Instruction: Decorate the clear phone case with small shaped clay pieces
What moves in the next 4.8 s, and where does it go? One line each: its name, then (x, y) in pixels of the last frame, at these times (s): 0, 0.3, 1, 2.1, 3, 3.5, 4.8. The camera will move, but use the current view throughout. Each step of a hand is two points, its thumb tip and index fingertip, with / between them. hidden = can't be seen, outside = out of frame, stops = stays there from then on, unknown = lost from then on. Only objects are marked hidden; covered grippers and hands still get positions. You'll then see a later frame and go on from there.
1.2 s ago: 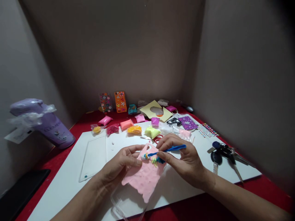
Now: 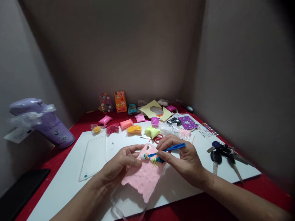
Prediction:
clear phone case decorated with pink clay: (140, 182) (140, 182) (139, 183) (140, 185) (145, 185) stops
blue plastic sculpting tool: (167, 150) (167, 150) (168, 149) (167, 150) (171, 154) (172, 156) (173, 157)
left hand: (142, 165)/(151, 145) (142, 165)/(151, 145) (142, 166)/(151, 146) (143, 169)/(154, 149) (145, 169)/(154, 151) stops
right hand: (160, 152)/(162, 155) (159, 152)/(162, 155) (161, 150)/(163, 153) (160, 151)/(161, 154) (163, 156)/(164, 159) (163, 158)/(165, 161) (163, 159)/(166, 162)

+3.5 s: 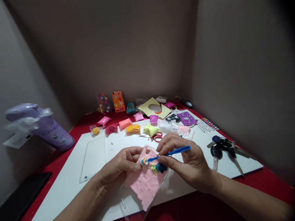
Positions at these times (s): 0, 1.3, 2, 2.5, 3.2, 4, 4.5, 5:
clear phone case decorated with pink clay: (145, 184) (145, 184) (144, 184) (144, 184) (142, 180) (147, 162) (149, 161) (150, 160)
blue plastic sculpting tool: (169, 154) (170, 155) (170, 155) (168, 154) (172, 146) (172, 154) (174, 154) (174, 152)
left hand: (142, 170)/(152, 151) (143, 170)/(153, 150) (143, 171)/(153, 151) (144, 170)/(154, 150) (144, 165)/(151, 148) (142, 157)/(143, 140) (140, 149)/(146, 143) (139, 150)/(149, 145)
right hand: (160, 157)/(162, 160) (160, 158)/(162, 160) (161, 157)/(162, 160) (160, 155)/(162, 159) (163, 148)/(165, 150) (156, 153)/(158, 159) (158, 151)/(153, 149) (160, 148)/(153, 147)

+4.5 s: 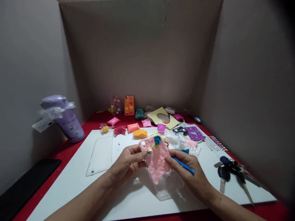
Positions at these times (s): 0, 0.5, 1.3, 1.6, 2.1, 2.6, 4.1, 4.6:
clear phone case decorated with pink clay: (157, 166) (158, 165) (159, 167) (159, 156) (160, 156) (162, 157) (163, 159) (164, 159)
blue plastic sculpting tool: (182, 164) (182, 162) (182, 161) (187, 166) (169, 177) (170, 177) (173, 183) (174, 184)
left hand: (150, 152)/(155, 148) (149, 154)/(158, 151) (149, 154)/(155, 154) (145, 149)/(146, 147) (150, 160)/(149, 155) (153, 161)/(149, 159) (155, 164)/(149, 162) (155, 164)/(148, 163)
right hand: (167, 158)/(161, 156) (168, 156)/(161, 154) (169, 154)/(163, 150) (179, 163)/(172, 152) (164, 174)/(154, 166) (166, 175)/(159, 173) (167, 179)/(163, 180) (168, 180)/(164, 182)

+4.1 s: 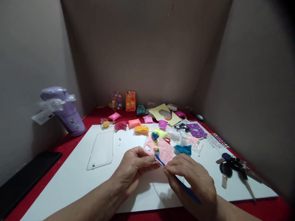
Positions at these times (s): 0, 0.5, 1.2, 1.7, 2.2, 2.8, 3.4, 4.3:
blue plastic sculpting tool: (177, 177) (178, 178) (177, 176) (177, 177) (176, 177) (177, 176) (179, 176) (179, 172)
left hand: (157, 158)/(151, 156) (158, 158)/(151, 157) (159, 158)/(153, 157) (158, 158)/(152, 157) (157, 157)/(151, 157) (157, 155)/(150, 156) (155, 153)/(151, 154) (153, 151)/(149, 152)

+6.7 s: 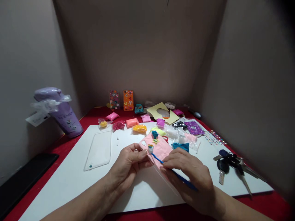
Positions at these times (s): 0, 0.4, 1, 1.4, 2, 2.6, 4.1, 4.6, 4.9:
clear phone case decorated with pink clay: (163, 159) (162, 162) (160, 169) (160, 170) (161, 172) (160, 172) (162, 175) stops
left hand: (151, 150)/(147, 150) (151, 150)/(147, 151) (149, 150)/(148, 148) (149, 150)/(150, 146) (150, 151)/(153, 147) (150, 152)/(153, 146) stops
right hand: (168, 170)/(163, 169) (168, 169)/(163, 170) (169, 167)/(163, 169) (167, 166)/(166, 167) (167, 166)/(165, 169) (168, 166)/(166, 169) (171, 166)/(169, 173) stops

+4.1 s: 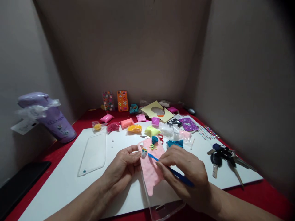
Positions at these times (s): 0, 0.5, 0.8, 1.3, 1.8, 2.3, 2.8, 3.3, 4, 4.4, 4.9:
blue plastic sculpting tool: (170, 169) (167, 169) (169, 169) (168, 168) (168, 169) (168, 170) (168, 171) (167, 171) (166, 173) (164, 170) (163, 171)
left hand: (146, 153)/(149, 146) (147, 153)/(150, 147) (146, 153)/(149, 147) (146, 153)/(150, 147) (146, 153)/(150, 147) (146, 153)/(149, 147) (145, 152)/(149, 147) (145, 152)/(148, 146) (144, 152)/(144, 151) stops
right hand: (162, 165)/(161, 173) (162, 165)/(159, 172) (162, 165)/(160, 172) (162, 164)/(162, 173) (160, 166)/(160, 172) (161, 166)/(160, 172) (161, 167)/(159, 172) (161, 168)/(158, 174) (161, 172)/(157, 175) (162, 169)/(155, 172) (161, 170)/(155, 174)

